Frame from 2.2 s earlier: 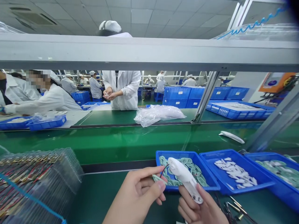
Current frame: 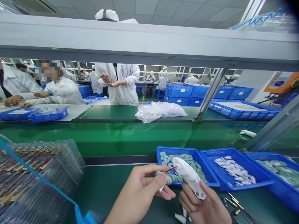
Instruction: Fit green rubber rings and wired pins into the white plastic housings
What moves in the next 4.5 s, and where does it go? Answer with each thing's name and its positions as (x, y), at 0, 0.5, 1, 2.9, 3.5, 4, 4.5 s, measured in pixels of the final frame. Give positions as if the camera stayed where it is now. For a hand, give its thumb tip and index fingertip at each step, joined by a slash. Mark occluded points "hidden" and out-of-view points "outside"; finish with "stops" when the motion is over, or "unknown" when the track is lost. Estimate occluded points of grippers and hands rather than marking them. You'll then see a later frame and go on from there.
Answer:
white plastic housing: (189, 177) (190, 179) (187, 176) hidden (193, 199) (193, 198) (192, 193)
green ring with white nozzle and wires: (164, 180) (165, 183) (165, 180) hidden (180, 185) (179, 187) (178, 178)
left hand: (170, 171)/(172, 168) (164, 171)/(171, 171) (171, 169)/(169, 165) unknown
right hand: (198, 178)/(194, 193) (199, 178)/(187, 184) (196, 178)/(190, 193) unknown

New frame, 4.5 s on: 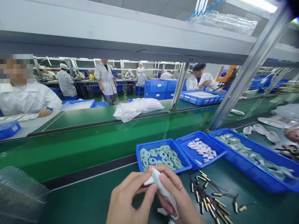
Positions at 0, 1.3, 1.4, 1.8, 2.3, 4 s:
white plastic housing: (166, 191) (166, 200) (168, 200) (167, 209) (121, 191) (102, 188)
green ring with white nozzle and wires: (153, 178) (149, 188) (152, 188) (153, 202) (120, 176) (117, 185)
left hand: (155, 185)/(158, 174) (151, 192)/(156, 185) (153, 194)/(157, 182) (151, 189)/(158, 188) (115, 162)/(125, 162) (113, 175)/(123, 171)
right hand: (158, 174)/(147, 172) (156, 180)/(144, 180) (159, 181)/(146, 178) (159, 177)/(141, 170) (123, 171)/(118, 168) (113, 166)/(111, 181)

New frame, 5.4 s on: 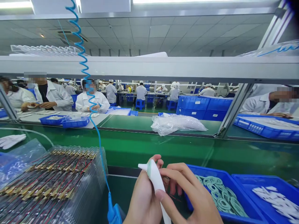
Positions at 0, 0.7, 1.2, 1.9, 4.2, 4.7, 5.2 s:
white plastic housing: (158, 187) (164, 189) (190, 195) (158, 156) (179, 155) stops
green ring with white nozzle and wires: (148, 168) (163, 176) (166, 179) (156, 145) hidden hidden hidden
green ring with white nozzle: hidden hidden hidden hidden hidden (124, 190) (135, 180)
left hand: (159, 162)/(159, 157) (166, 160)/(159, 156) (170, 161)/(157, 160) (158, 143)/(156, 140) outside (110, 190)/(114, 178) (119, 195)/(123, 183)
right hand: (160, 185)/(155, 174) (201, 160)/(191, 156) (171, 178)/(158, 175) (198, 163)/(181, 159) unknown

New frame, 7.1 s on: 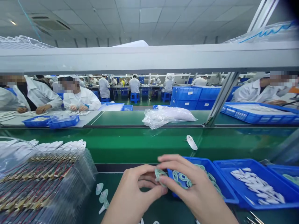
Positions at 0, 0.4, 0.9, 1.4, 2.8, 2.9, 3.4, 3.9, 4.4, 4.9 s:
green ring with white nozzle: (160, 176) (162, 170) (179, 168) (193, 166) (188, 171) (185, 171) (185, 165) (181, 165) (181, 167) (182, 173)
wired metal pin: (161, 176) (168, 167) (176, 154) (185, 153) (184, 170) (183, 169) (182, 166) hidden hidden hidden
white plastic housing: outside outside outside hidden (170, 168) (171, 169) (173, 168) (170, 172) (171, 172) (176, 179)
left hand: (167, 187)/(170, 175) (169, 180)/(166, 170) outside/(165, 222) unknown
right hand: (161, 175)/(156, 168) (160, 170)/(149, 163) (174, 149)/(167, 160) (185, 152)/(179, 164) (175, 170)/(171, 167) (176, 172)/(173, 164) (181, 167)/(188, 167) (182, 159)/(178, 160) (180, 164)/(173, 160) (185, 172)/(177, 172)

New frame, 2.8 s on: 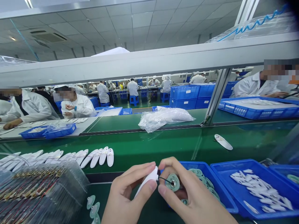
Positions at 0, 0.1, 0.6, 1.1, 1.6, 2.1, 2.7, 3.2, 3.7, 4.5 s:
green ring with white nozzle: (172, 182) (168, 183) (166, 178) (164, 177) (163, 179) (162, 188) (162, 185) (162, 179) (161, 183) (156, 170)
wired metal pin: (168, 182) (167, 181) (163, 178) hidden hidden hidden hidden hidden hidden hidden
white plastic housing: (148, 183) (149, 183) (150, 184) (146, 188) (147, 188) (150, 198) (151, 193) (148, 195) (147, 195) (146, 179)
left hand: (159, 178)/(158, 168) (160, 179)/(159, 168) (159, 183)/(158, 171) (157, 181)/(159, 169) (156, 186)/(154, 170) (161, 207)/(152, 181) (163, 201)/(154, 179) (162, 189)/(157, 171) (163, 197)/(157, 176) (158, 179)/(155, 165)
right hand: (158, 183)/(156, 178) (158, 185)/(157, 175) (160, 180)/(171, 179) (164, 171)/(162, 170) (162, 176)/(156, 172) (162, 188)/(159, 186) (162, 181)/(160, 187) (164, 172)/(160, 178) (160, 177)/(160, 184) (155, 170)/(149, 171)

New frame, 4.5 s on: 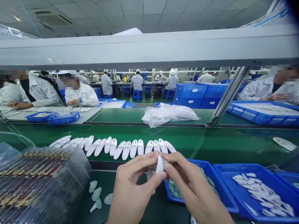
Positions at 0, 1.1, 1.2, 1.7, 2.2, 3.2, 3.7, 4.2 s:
white plastic housing: (157, 172) (158, 177) (160, 178) (177, 188) (203, 174) (220, 175) (223, 174) (225, 173)
white plastic housing: (100, 147) (100, 147) (100, 147) (100, 147) (100, 147) (160, 145) (172, 175) (181, 204)
white plastic housing: (108, 145) (108, 145) (108, 145) (108, 145) (108, 145) (163, 146) (169, 174) (173, 206)
left hand: (166, 173)/(164, 158) (157, 158)/(160, 152) (161, 161)/(163, 155) (132, 147)/(130, 145) (132, 145)/(129, 142) (150, 144)/(146, 141) (149, 160)/(146, 156) (145, 152)/(141, 148)
right hand: (164, 163)/(155, 164) (158, 163)/(148, 154) (161, 163)/(150, 155) (169, 162)/(161, 171) (195, 149)/(180, 148) (208, 144)/(192, 145) (211, 144)/(196, 143) (213, 144)/(197, 144)

